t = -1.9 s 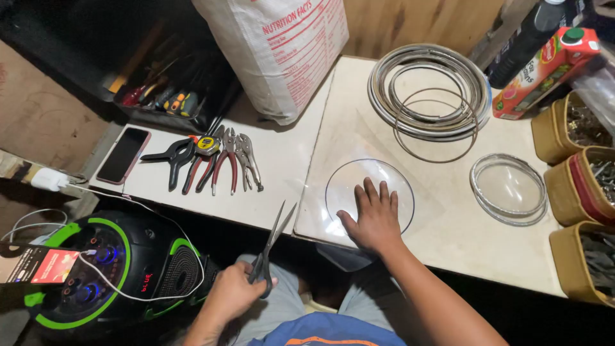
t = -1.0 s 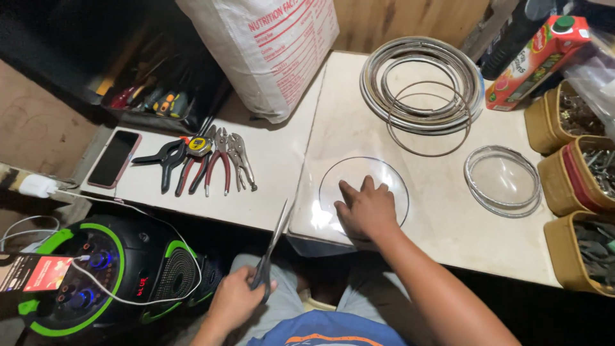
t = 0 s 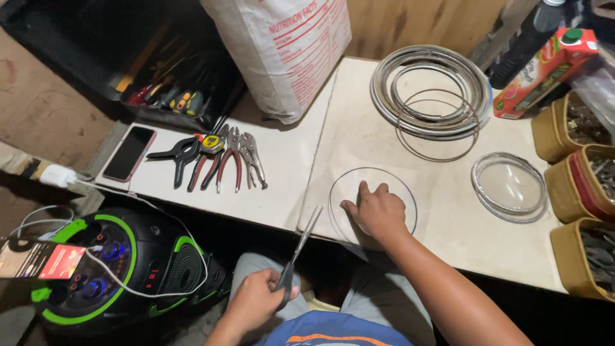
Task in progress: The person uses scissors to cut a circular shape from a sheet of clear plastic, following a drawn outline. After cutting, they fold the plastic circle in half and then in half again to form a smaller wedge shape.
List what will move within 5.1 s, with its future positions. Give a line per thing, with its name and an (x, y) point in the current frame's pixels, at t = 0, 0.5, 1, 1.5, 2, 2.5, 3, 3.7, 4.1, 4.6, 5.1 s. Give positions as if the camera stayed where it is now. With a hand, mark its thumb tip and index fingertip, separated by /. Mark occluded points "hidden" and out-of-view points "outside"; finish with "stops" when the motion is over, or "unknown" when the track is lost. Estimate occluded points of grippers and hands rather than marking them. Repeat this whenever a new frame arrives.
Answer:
dark-handled scissors: (293, 261) (306, 267) (308, 263) (308, 261) (306, 266) (307, 263) (309, 257) (306, 252) (305, 248) (303, 243) (299, 233)
left hand: (296, 291)/(281, 291) (313, 289)/(305, 297) (316, 287)/(309, 298) (317, 286)/(310, 297) (314, 298)/(304, 303) (316, 290)/(307, 300) (317, 284)/(307, 292) (315, 276)/(307, 284) (312, 270)/(298, 282) (307, 267)/(293, 275) (301, 257)/(288, 262)
right hand: (343, 203)/(366, 183) (348, 212)/(339, 196) (333, 222)/(341, 194) (334, 222)/(342, 194) (334, 221)/(342, 194) (334, 223)/(342, 194) (334, 225)/(341, 196) (336, 236)/(336, 205) (339, 245)/(334, 212) (346, 250)/(335, 217) (350, 253)/(336, 222)

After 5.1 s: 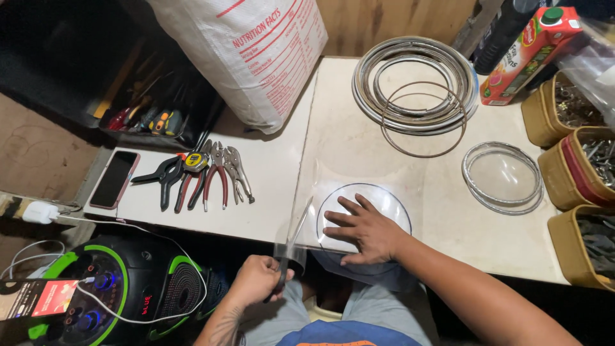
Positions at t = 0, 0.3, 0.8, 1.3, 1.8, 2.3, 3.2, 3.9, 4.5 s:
dark-handled scissors: (289, 247) (289, 242) (297, 246) (303, 256) (300, 254) (298, 244) (299, 204) (328, 199) (282, 142)
clear plastic sheet with drawn circle: (364, 228) (365, 228) (371, 224) (373, 224) (371, 220) (368, 216) (363, 191) (365, 191) (386, 216)
left hand: (293, 272)/(280, 278) (291, 267)/(276, 272) (299, 270)/(291, 276) (310, 282)/(300, 294) (306, 278)/(294, 288) (304, 264)/(295, 273) (295, 227)/(295, 233) (327, 211)/(323, 208) (291, 176)/(276, 160)
right hand: (341, 264)/(326, 233) (345, 260)/(328, 239) (347, 233)/(344, 222) (337, 240)/(337, 212) (340, 243)/(332, 215) (342, 246)/(331, 220) (337, 217)/(325, 193) (340, 214)/(328, 191) (360, 223)/(358, 216)

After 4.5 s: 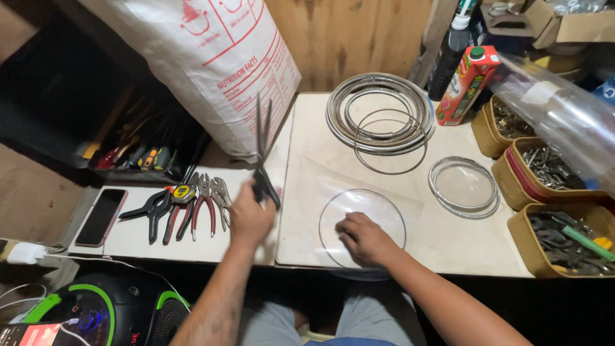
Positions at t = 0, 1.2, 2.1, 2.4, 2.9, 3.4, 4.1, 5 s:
dark-handled scissors: (261, 165) (298, 276) (302, 278) (302, 277) (298, 269) (294, 260) (298, 240) (279, 202)
clear plastic sheet with drawn circle: (362, 228) (364, 242) (364, 242) (364, 242) (363, 242) (364, 240) (363, 235) (360, 234)
left hand: (271, 195)/(257, 182) (303, 300)/(291, 310) (309, 299)/(291, 310) (310, 299)/(296, 310) (302, 292)/(292, 301) (297, 280)/(281, 288) (300, 258)/(285, 261) (281, 199)/(287, 215)
right hand: (339, 236)/(337, 230) (345, 255)/(335, 236) (343, 258)/(333, 237) (343, 260)/(333, 238) (344, 263)/(332, 243) (348, 261)/(333, 244) (351, 257)/(334, 241) (350, 256)/(335, 247)

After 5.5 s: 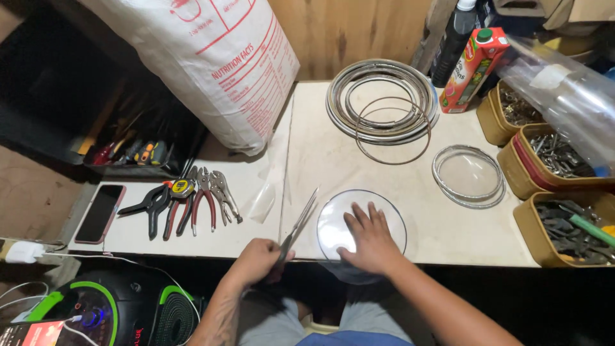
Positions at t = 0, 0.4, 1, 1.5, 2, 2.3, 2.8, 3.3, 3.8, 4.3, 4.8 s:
dark-handled scissors: (292, 235) (279, 291) (275, 282) (278, 291) (290, 313) (298, 303) (286, 275) (296, 278) (301, 278) (303, 275) (300, 268)
left hand: (295, 254)/(280, 263) (277, 319)/(254, 322) (278, 310)/(254, 318) (272, 325)/(254, 319) outside/(260, 342) (291, 338)/(269, 334) (286, 294)/(274, 303) (304, 297)/(288, 310) (308, 299)/(293, 310) (309, 296)/(297, 309) (307, 290)/(292, 301)
right hand: (338, 251)/(346, 214) (355, 238)/(347, 223) (353, 240)/(348, 222) (349, 220)/(346, 207) (349, 223)/(346, 209) (350, 236)/(345, 222) (353, 241)/(340, 231) (346, 239)/(341, 226) (349, 239)/(343, 227) (336, 249)/(343, 230) (337, 251)/(342, 232)

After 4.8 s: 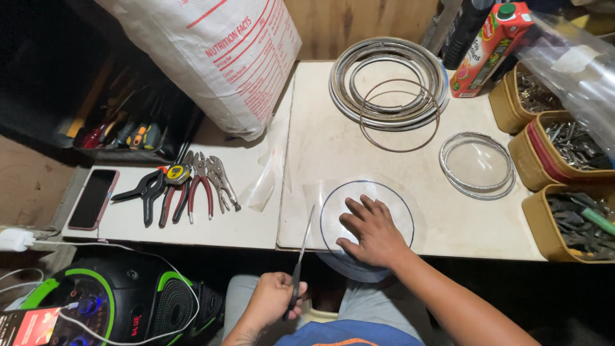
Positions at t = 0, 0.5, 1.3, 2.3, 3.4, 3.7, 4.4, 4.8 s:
dark-handled scissors: (300, 259) (299, 257) (297, 250) (303, 225) (297, 187) stops
clear plastic sheet with drawn circle: (366, 225) (367, 225) (368, 225) (369, 212) (391, 201) (391, 192) (392, 171) (392, 171)
clear plastic offcut strips: (260, 187) (260, 187) (260, 187) (260, 187) (260, 187) (261, 180) (263, 172) (289, 163)
left hand: (307, 282)/(292, 293) (306, 281)/(289, 291) (300, 273)/(287, 282) (310, 243)/(300, 254) (286, 200)/(282, 185) (266, 201)/(258, 189) (266, 197)/(256, 181) (290, 194)/(285, 176)
right hand: (339, 243)/(344, 222) (341, 244)/(333, 224) (345, 246)/(334, 228) (354, 239)/(339, 222) (349, 216)/(345, 199) (317, 185)/(313, 175) (319, 169)/(320, 162) (290, 153)/(305, 151)

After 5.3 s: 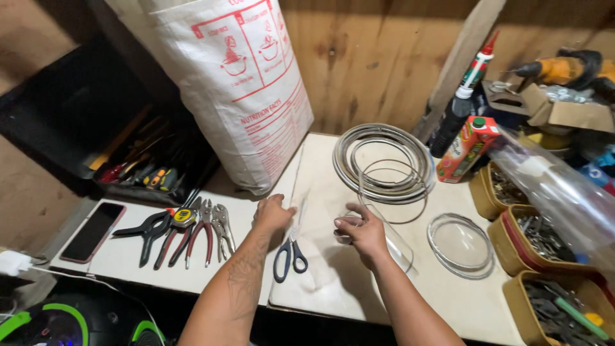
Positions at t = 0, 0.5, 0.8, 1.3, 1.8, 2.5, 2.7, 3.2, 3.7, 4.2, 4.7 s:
dark-handled scissors: (292, 238) (292, 238) (292, 238) (292, 238) (292, 238) (292, 238) (292, 238) (292, 238) (301, 250) (277, 238) (277, 238)
clear plastic sheet with drawn circle: (389, 240) (389, 240) (389, 240) (389, 240) (389, 240) (389, 240) (389, 240) (389, 240) (374, 250) (367, 248) (379, 254)
clear plastic offcut strips: (341, 227) (320, 251) (291, 292) outside hidden hidden hidden hidden hidden hidden hidden
left hand: (295, 211)/(282, 199) (309, 239)/(303, 223) (292, 282)/(291, 268) outside outside outside outside outside (320, 297)/(313, 273) (318, 278)/(323, 257) (357, 289)/(359, 282)
right hand: (337, 223)/(349, 208) (329, 231)/(335, 233) (295, 268)/(301, 272) (286, 316)/(282, 318) (289, 332)/(287, 328) (342, 334)/(337, 333) (351, 340)/(347, 339) (390, 285)/(391, 280) (385, 290)/(400, 268) (368, 294)/(366, 290) (390, 280)/(413, 257)

